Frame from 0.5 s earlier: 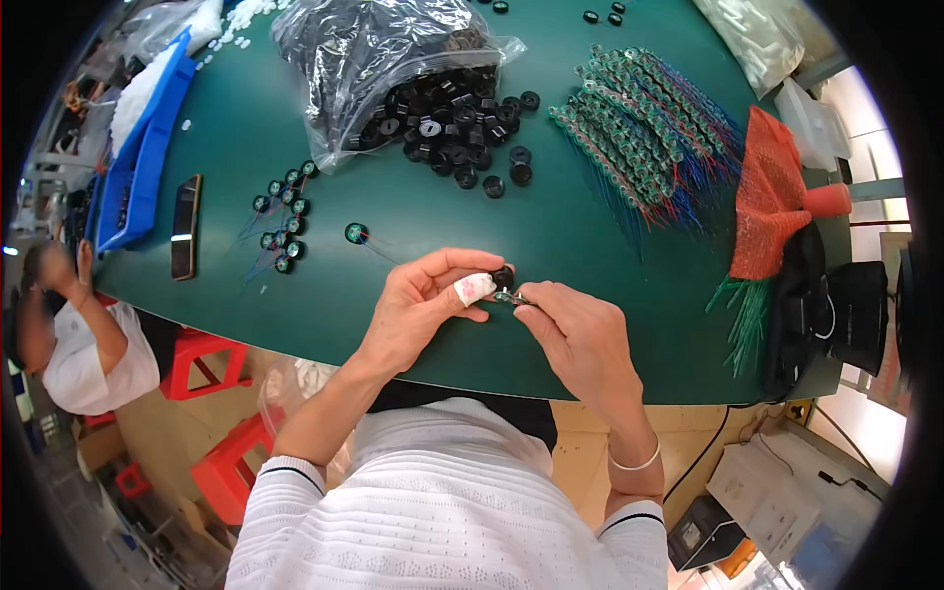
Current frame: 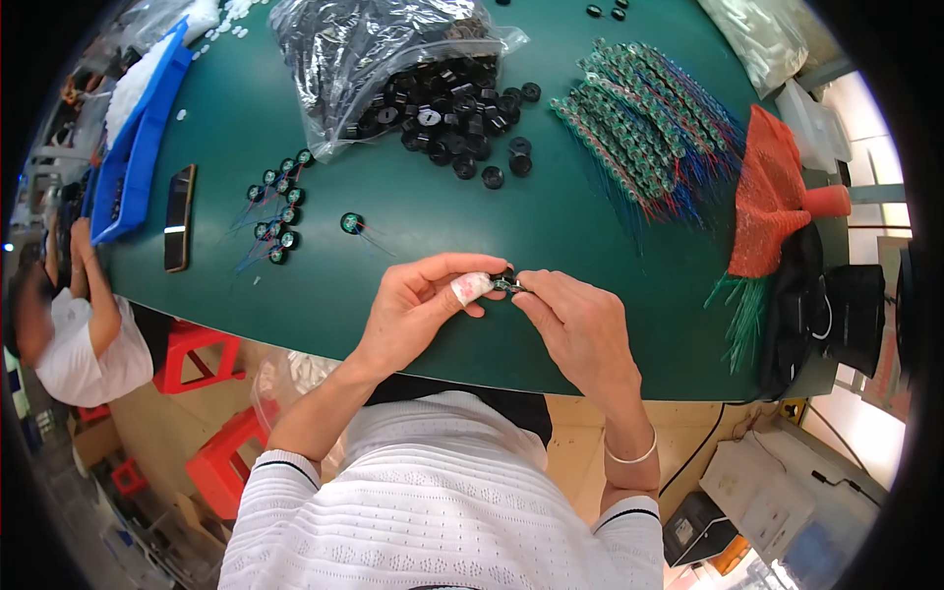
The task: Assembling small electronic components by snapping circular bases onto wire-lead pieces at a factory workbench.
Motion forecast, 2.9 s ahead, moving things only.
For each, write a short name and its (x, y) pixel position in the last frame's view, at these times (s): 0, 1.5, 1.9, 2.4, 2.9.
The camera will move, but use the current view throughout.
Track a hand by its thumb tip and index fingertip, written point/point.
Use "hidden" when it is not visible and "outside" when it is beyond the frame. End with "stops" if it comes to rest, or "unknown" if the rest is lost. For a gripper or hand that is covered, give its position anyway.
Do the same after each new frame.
black round base cap: (504, 280) (327, 210) stops
strip of green wired circuit boards: (518, 286) (531, 297) (547, 295) (540, 290) (553, 290)
black round base cap: hidden hidden hidden (421, 151) (515, 288)
left hand: (478, 282)/(499, 265) (346, 243)/(340, 214) (471, 182)/(463, 163) (435, 204)/(423, 192) (486, 288)/(506, 265)
right hand: (520, 300)/(527, 291) (531, 312)/(531, 288) (549, 311)/(548, 295) (545, 301)/(542, 286) (555, 302)/(557, 290)

